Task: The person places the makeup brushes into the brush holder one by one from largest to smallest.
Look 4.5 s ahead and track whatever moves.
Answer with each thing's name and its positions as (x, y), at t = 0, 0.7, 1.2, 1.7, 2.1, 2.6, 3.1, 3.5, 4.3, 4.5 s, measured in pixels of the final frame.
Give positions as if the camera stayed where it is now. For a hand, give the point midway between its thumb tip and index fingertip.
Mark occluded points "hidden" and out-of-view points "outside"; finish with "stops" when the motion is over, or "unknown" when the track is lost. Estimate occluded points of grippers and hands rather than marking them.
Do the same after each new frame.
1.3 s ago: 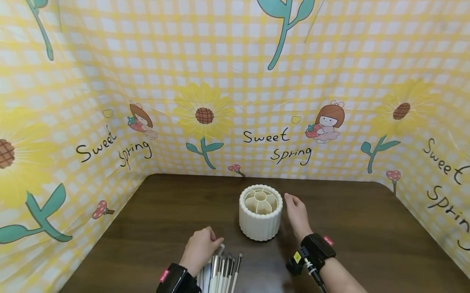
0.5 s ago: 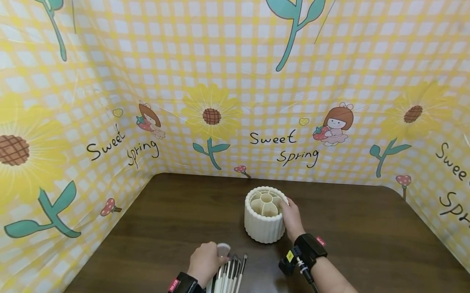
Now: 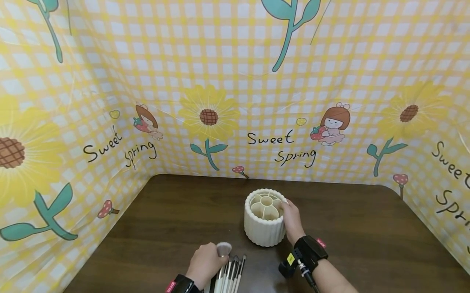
cream ribbed brush holder: (265, 218) (269, 224) (280, 237) (292, 251) (297, 260) (299, 263) stops
large fluffy cream-handled makeup brush: (220, 268) (223, 262) (234, 245) (248, 223) (255, 215) (277, 223) (281, 228) (285, 235) (283, 239) (281, 241)
left hand: (217, 258) (219, 248) (227, 222) (233, 202) (237, 195) (265, 207) (274, 215) (280, 228) (279, 233) (276, 236)
right hand: (273, 201) (279, 203) (289, 214) (303, 227) (308, 235) (310, 239) stops

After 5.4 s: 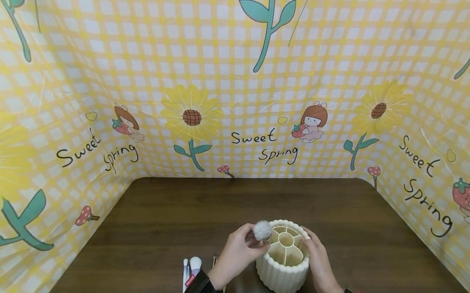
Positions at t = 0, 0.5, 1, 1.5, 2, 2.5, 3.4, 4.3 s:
left hand: (260, 238) (257, 242) (266, 250) (267, 249) (267, 250) (267, 249) stops
right hand: (294, 229) (290, 232) (286, 239) (286, 239) (286, 240) (287, 240) (282, 243) (284, 235)

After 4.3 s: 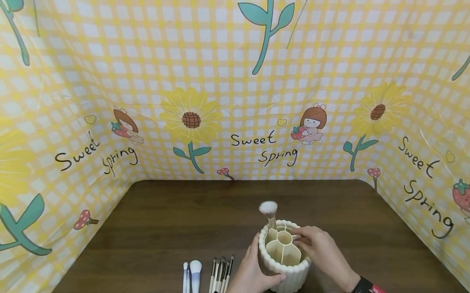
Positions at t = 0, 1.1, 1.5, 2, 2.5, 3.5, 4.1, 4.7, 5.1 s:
medium pale blue makeup brush: (195, 282) (195, 282) (195, 282) (195, 282) (195, 282) (198, 282) (203, 277) (214, 247) (239, 221)
left hand: (265, 250) (265, 250) (263, 250) (244, 243) (208, 244) (194, 275) (195, 269) (207, 227) (228, 203)
right hand: (284, 237) (286, 237) (285, 236) (296, 225) stops

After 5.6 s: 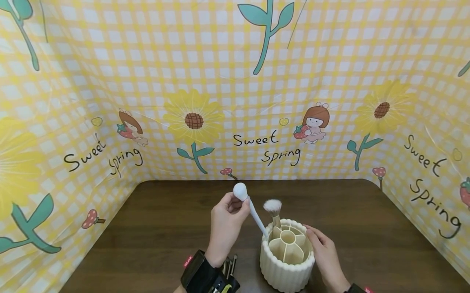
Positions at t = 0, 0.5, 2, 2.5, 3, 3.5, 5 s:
medium pale blue makeup brush: (254, 213) (267, 222) (273, 233) (266, 237) (266, 231) stops
left hand: (241, 199) (259, 212) (271, 231) (262, 233) (264, 246) (266, 249) (268, 249)
right hand: (297, 225) (297, 225) (297, 224) (298, 223) (291, 231) (286, 236) (288, 240)

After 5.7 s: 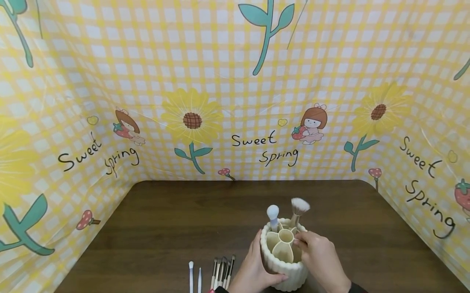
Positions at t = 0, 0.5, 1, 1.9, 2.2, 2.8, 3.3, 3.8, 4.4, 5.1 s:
left hand: (267, 249) (267, 249) (267, 250) (266, 249) (267, 249) (265, 250) (240, 246) (220, 254) (217, 265) (217, 263)

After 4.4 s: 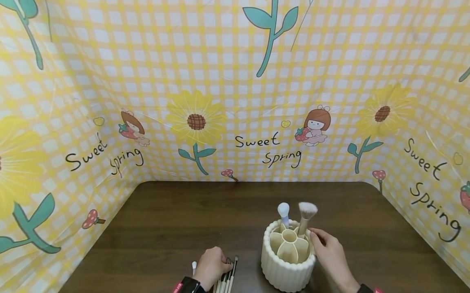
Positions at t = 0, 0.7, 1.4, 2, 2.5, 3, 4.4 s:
small dark-bristled makeup brush: (217, 283) (218, 283) (222, 274) (233, 237) (244, 206) (268, 214) (280, 230)
left hand: (220, 266) (220, 263) (222, 252) (228, 214) (231, 194) (252, 198) (272, 225)

